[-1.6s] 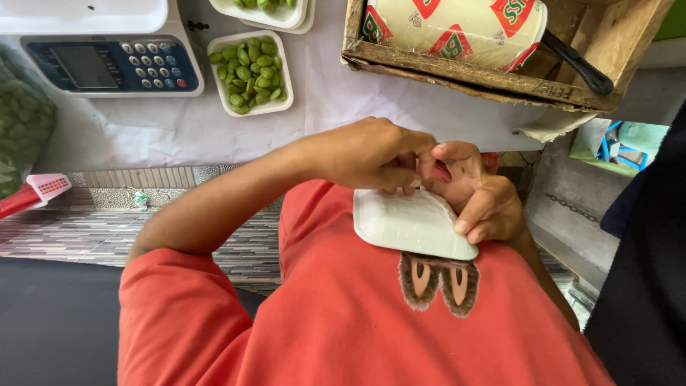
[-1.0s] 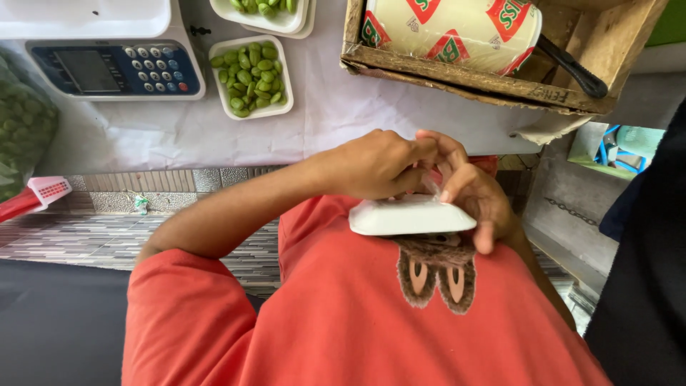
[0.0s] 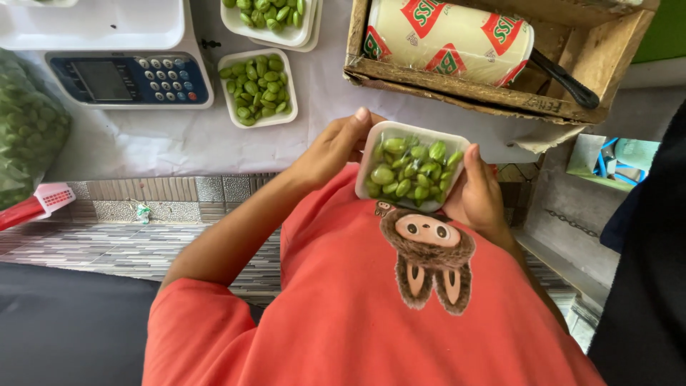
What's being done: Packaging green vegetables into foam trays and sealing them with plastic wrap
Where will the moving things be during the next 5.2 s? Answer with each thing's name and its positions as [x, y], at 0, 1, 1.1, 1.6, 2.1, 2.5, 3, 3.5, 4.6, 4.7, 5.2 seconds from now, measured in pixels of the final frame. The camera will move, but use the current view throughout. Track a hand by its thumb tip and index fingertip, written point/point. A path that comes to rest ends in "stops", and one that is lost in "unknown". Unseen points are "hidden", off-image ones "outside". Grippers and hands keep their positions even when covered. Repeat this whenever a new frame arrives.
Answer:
wrapped foam tray of green beans: [413, 168] [431, 211] [429, 228] [417, 260] [420, 262] [421, 260] [423, 262] [424, 257] [430, 207] [428, 204] [430, 164]
left hand: [368, 113]/[396, 128] [374, 204]/[408, 184] [374, 225]/[409, 210] [375, 240]/[399, 231] [401, 227]/[404, 227] [394, 211]/[404, 218] [381, 239]/[393, 232] [386, 233]/[395, 233] [374, 205]/[385, 202] [376, 203]/[389, 198] [397, 155]/[400, 143]
right hand: [476, 144]/[439, 136] [506, 238]/[423, 159] [503, 270]/[421, 172] [500, 309]/[430, 194] [499, 301]/[440, 193] [506, 301]/[445, 187] [505, 298]/[431, 219] [507, 292]/[429, 220] [503, 200]/[450, 166] [503, 189]/[448, 173] [497, 154]/[489, 135]

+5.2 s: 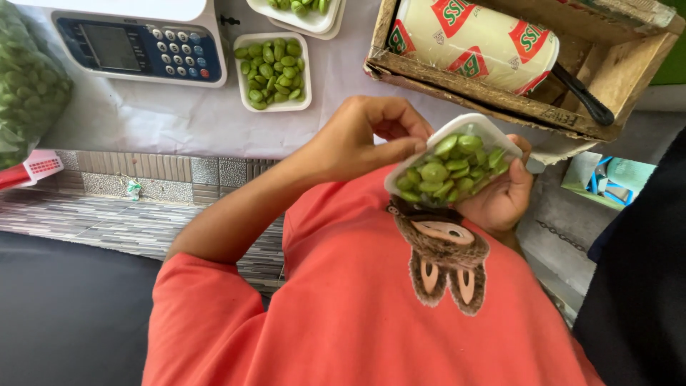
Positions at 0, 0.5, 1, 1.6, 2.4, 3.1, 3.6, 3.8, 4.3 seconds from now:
wrapped foam tray of green beans: [452, 163] [456, 151] [444, 151] [438, 149] [420, 158] [413, 178] stops
left hand: [426, 150]/[429, 139] [439, 122]/[437, 115] [442, 109]/[442, 109] [448, 91]/[443, 89] [458, 86]/[442, 88] [473, 131]/[437, 130] [481, 96]/[443, 96] [474, 93]/[440, 91] [451, 147]/[438, 158]
right hand: [518, 160]/[511, 140] [526, 159]/[514, 142] [505, 168]/[487, 118] [484, 156]/[466, 120] [464, 150]/[440, 132] [467, 159]/[453, 125] [470, 159]/[433, 142] [462, 167]/[444, 137] [480, 174]/[432, 144]

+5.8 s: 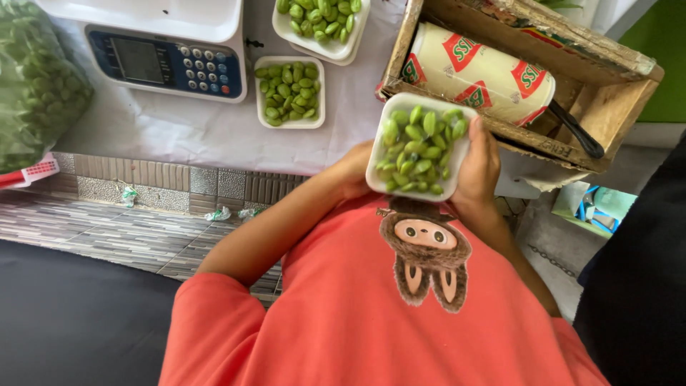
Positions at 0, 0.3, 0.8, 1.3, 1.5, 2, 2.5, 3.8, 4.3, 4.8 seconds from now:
wrapped foam tray of green beans: [421, 147] [412, 120] [393, 110] [393, 111] [392, 111] [393, 118] [372, 112] hidden hidden hidden
left hand: [401, 128]/[415, 136] [357, 110]/[375, 99] [347, 99]/[368, 93] [349, 105]/[368, 91] [343, 109]/[364, 88] [333, 120]/[353, 95] [319, 116]/[337, 89] unknown
right hand: [481, 121]/[457, 123] [473, 96]/[452, 94] [452, 90]/[423, 75] [421, 114]/[419, 83] [427, 110]/[414, 88] [450, 111]/[413, 86] [431, 101]/[390, 80] [391, 136]/[364, 130] [390, 140]/[362, 135] [383, 143]/[357, 144]

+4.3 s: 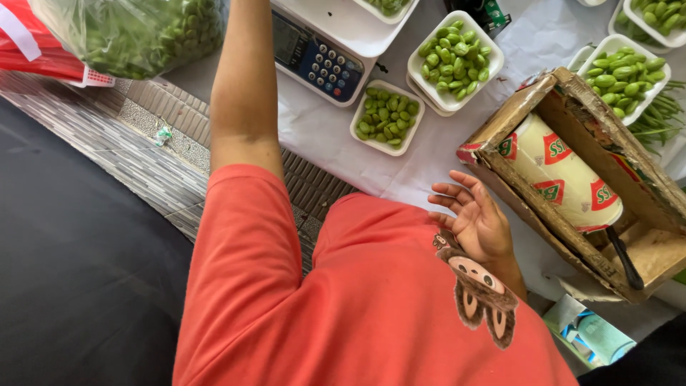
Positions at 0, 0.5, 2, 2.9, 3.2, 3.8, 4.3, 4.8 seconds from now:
white foam tray of green beans: [387, 118] [387, 118] [398, 124] [477, 209] [490, 224] [489, 223] [488, 224] [499, 234]
right hand: [481, 188]/[453, 174] [475, 188]/[446, 179] [429, 156]/[426, 143] [500, 236]/[496, 230] [498, 228]/[512, 232] [518, 228]/[512, 231] [515, 225]/[519, 226] [624, 236]/[643, 230]

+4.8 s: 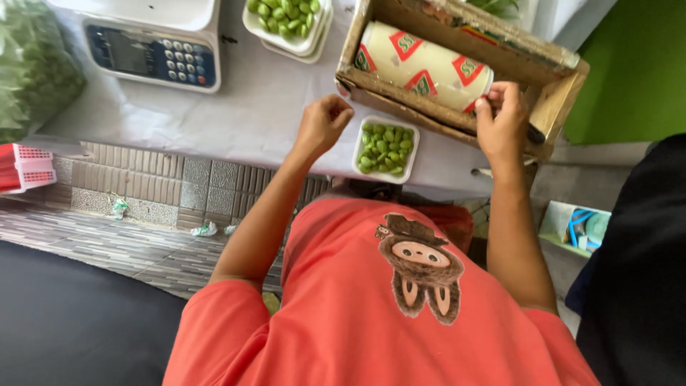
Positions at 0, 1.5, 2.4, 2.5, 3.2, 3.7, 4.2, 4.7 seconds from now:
white foam tray of green beans: [386, 149] [386, 149] [386, 149] [386, 149] [386, 149] [386, 149] [387, 150] [374, 156]
left hand: [351, 114]/[350, 111] [486, 73]/[479, 69] [402, 60]/[397, 60] [402, 58]/[393, 60] [465, 62]/[453, 55] [491, 77]/[477, 81] [497, 74]/[475, 74] [497, 58]/[475, 64]
right hand: [481, 101]/[493, 87] [471, 85]/[480, 55] [478, 59]/[461, 62] [480, 59]/[461, 62] [508, 66]/[489, 67] [478, 125]/[471, 137] [411, 165]/[412, 168] [402, 165]/[405, 146]

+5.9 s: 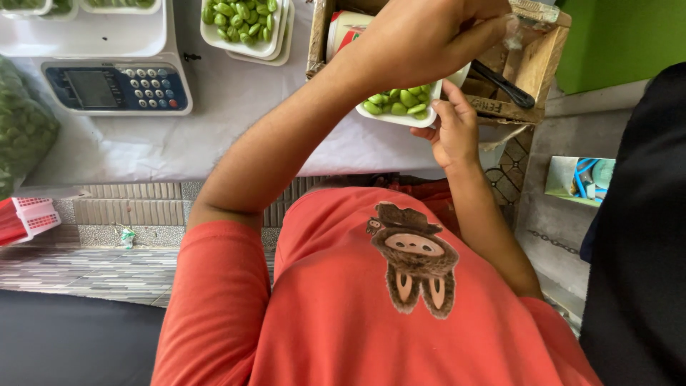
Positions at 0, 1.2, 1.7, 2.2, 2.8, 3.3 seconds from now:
white foam tray of green beans: [400, 94] [400, 65] stops
left hand: [508, 26]/[477, 46] [436, 166]/[436, 158] [410, 142]/[399, 142] [404, 111]/[414, 106] [367, 137]/[377, 154] [371, 95]/[383, 92]
right hand: [435, 101]/[435, 77] [437, 79]/[435, 59] [449, 73]/[435, 55] [434, 91]/[435, 61] [433, 89]/[437, 58] [432, 87]/[434, 53]

